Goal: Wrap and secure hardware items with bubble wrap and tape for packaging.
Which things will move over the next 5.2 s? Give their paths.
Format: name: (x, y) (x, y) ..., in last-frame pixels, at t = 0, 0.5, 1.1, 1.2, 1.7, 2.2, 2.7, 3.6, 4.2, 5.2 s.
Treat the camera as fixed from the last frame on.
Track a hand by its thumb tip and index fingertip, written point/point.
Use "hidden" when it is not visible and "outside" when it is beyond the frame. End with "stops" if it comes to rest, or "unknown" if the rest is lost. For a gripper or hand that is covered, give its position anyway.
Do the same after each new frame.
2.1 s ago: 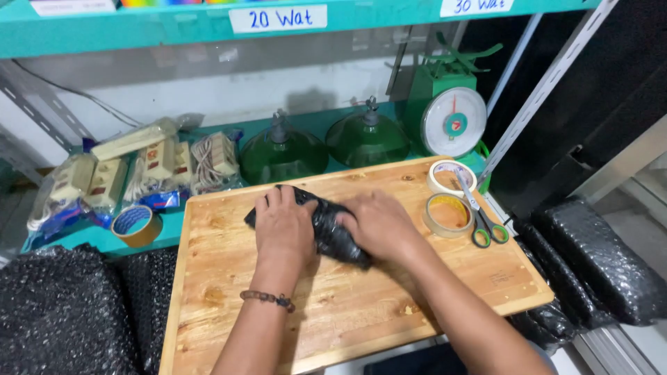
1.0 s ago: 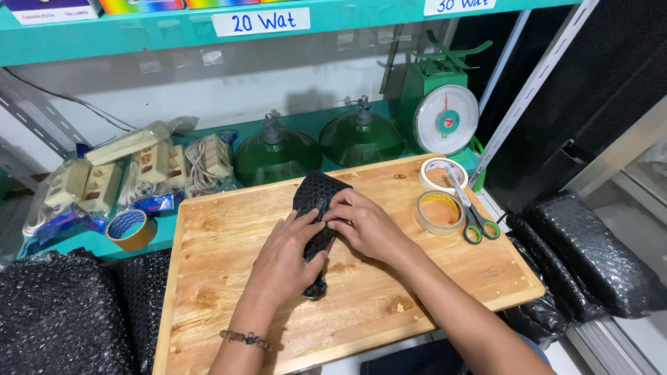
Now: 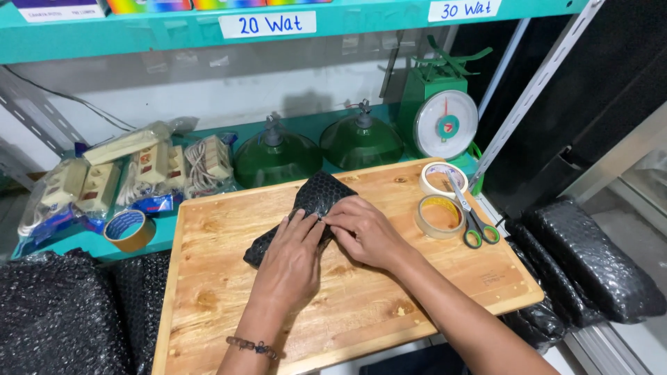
small piece of clear tape: hidden (351, 58) (348, 51) (329, 89) (323, 206) (319, 213) (322, 222) (321, 218) (311, 216) hidden
left hand: (317, 247)/(324, 219) (304, 244)/(318, 220) (305, 246)/(319, 221) (303, 246)/(318, 220) (307, 247)/(321, 226) (306, 246)/(321, 227) (309, 245)/(319, 226) (309, 246)/(320, 227) (310, 247)/(320, 230) (266, 231)/(244, 241)
right hand: (332, 226)/(323, 221) (348, 67)/(347, 68) (348, 52)/(349, 66) (328, 94)/(331, 100) (328, 208)/(336, 220) (322, 215)/(336, 229) (327, 227)/(336, 233) (329, 219)/(331, 212) (316, 219)/(329, 217) (340, 190)/(354, 190)

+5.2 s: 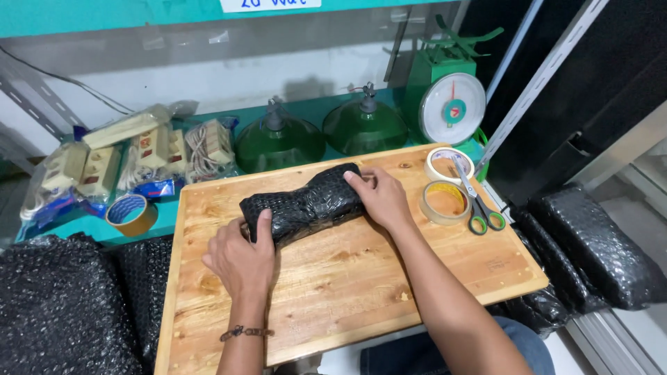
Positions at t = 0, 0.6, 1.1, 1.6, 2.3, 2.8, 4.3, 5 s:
black bubble-wrapped package: (304, 205) (304, 195) (362, 219) (586, 259) (589, 254) (561, 258) hidden hidden
black bubble wrap sheet: (60, 310) (60, 310) (60, 310) (60, 310) (60, 310) (60, 310) (60, 310) outside
left hand: (271, 214)/(248, 224) (248, 226)/(227, 212) (278, 235)/(269, 205) (547, 235)/(520, 189) (585, 231)/(546, 182) (533, 252)/(539, 216) outside outside
right hand: (345, 174)/(359, 174) (369, 173)/(361, 174) (402, 258)/(434, 209) (602, 330)/outside (581, 313)/(623, 312) (574, 311)/(588, 301) outside outside

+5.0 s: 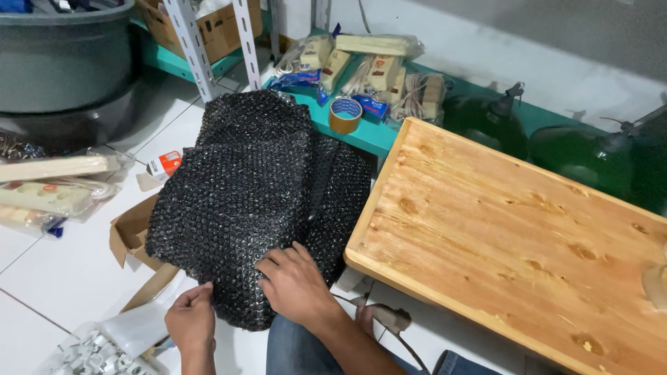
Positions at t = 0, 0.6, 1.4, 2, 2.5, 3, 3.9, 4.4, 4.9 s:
black bubble wrap sheet: (229, 224) (232, 231) (367, 177) (476, 225) (510, 295) (544, 277) (487, 271) (483, 261) (491, 262)
left hand: (207, 287)/(209, 287) (208, 271)/(198, 291) (307, 273)/(291, 233) (324, 259)/(296, 223) (308, 268)/(302, 237) (296, 187)/(289, 190) (401, 160)/(391, 161) (472, 212)/(447, 176) (484, 226)/(453, 185)
right hand: (261, 280)/(257, 269) (242, 300)/(252, 258) (439, 191)/(425, 180) (650, 267)/outside outside outside (664, 256)/outside (581, 281)/(595, 255) (588, 282)/(599, 255)

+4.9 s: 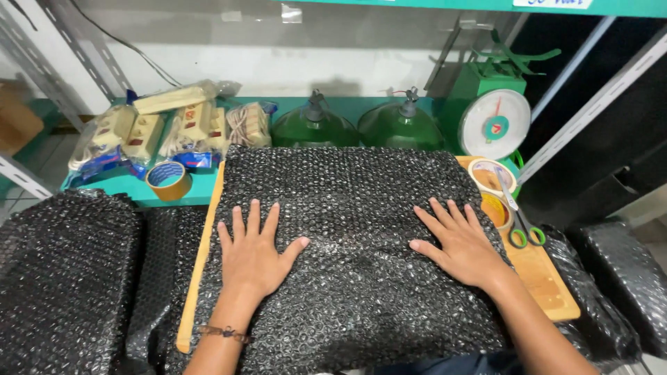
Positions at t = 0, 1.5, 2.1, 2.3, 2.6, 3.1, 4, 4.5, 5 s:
bagged cream power strip with coiled cord: (248, 125) (252, 128) (251, 128) (251, 122) (245, 115) (252, 101) (267, 105) (349, 190) (365, 250)
left hand: (308, 238)/(276, 209) (258, 124)/(251, 120) (248, 123)/(236, 129) (244, 119)/(230, 129) (234, 110)/(227, 130) (227, 90)/(227, 103) (205, 92)/(223, 106) (311, 176)/(293, 160) (331, 252)/(305, 224)
right hand: (408, 242)/(415, 212) (258, 129)/(276, 129) (265, 136)/(268, 137) (261, 122)/(264, 125) (262, 105)/(263, 109) (276, 89)/(275, 89) (320, 85)/(320, 89) (381, 155)/(378, 154) (428, 203)/(413, 203)

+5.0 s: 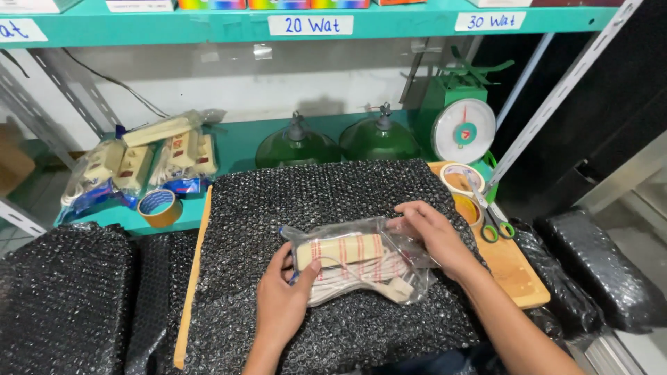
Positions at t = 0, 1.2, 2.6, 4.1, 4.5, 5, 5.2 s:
bagged cream power strip with coiled cord: (352, 262) (355, 263) (359, 274) (375, 268) (372, 267) (371, 269) (365, 270)
left hand: (318, 267)/(293, 243) (300, 270)/(296, 245) (305, 278)/(308, 268) (367, 278)/(352, 234) (357, 259)/(346, 235) (371, 252)/(356, 231) (406, 241)/(395, 216)
right hand: (406, 213)/(393, 214) (413, 233)/(404, 220) (404, 290)/(415, 240) (454, 252)/(459, 231) (439, 247)/(436, 225) (438, 238)/(435, 245) (442, 238)/(434, 243)

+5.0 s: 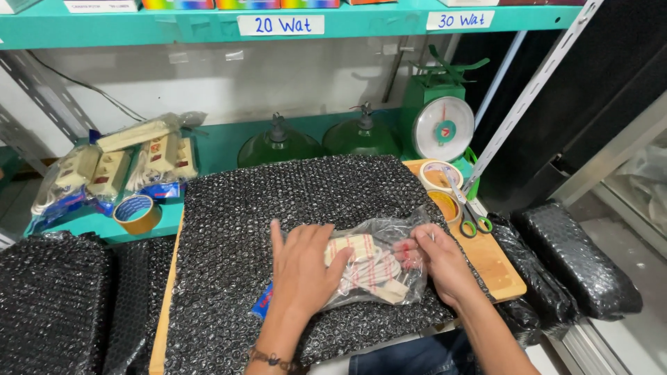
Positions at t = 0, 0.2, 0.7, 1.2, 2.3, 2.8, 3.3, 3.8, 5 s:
bagged cream power strip with coiled cord: (352, 264) (346, 265) (340, 270) (342, 264) (333, 267) (332, 269) (331, 266) (331, 266) (334, 261)
left hand: (349, 247)/(335, 226) (384, 235)/(373, 211) (408, 221)/(394, 227) (393, 206)/(384, 220) (394, 204)/(386, 217) (379, 233)/(374, 228) (322, 348)/(308, 312) (295, 354)/(299, 331) (294, 290)/(293, 286)
right hand: (417, 230)/(414, 238) (421, 231)/(414, 235) (419, 232)/(417, 239) (418, 237)/(409, 243) (376, 271)/(375, 248) (372, 275)/(395, 279) (386, 348)/(371, 288) (386, 312)/(388, 309) (380, 327)/(367, 311)

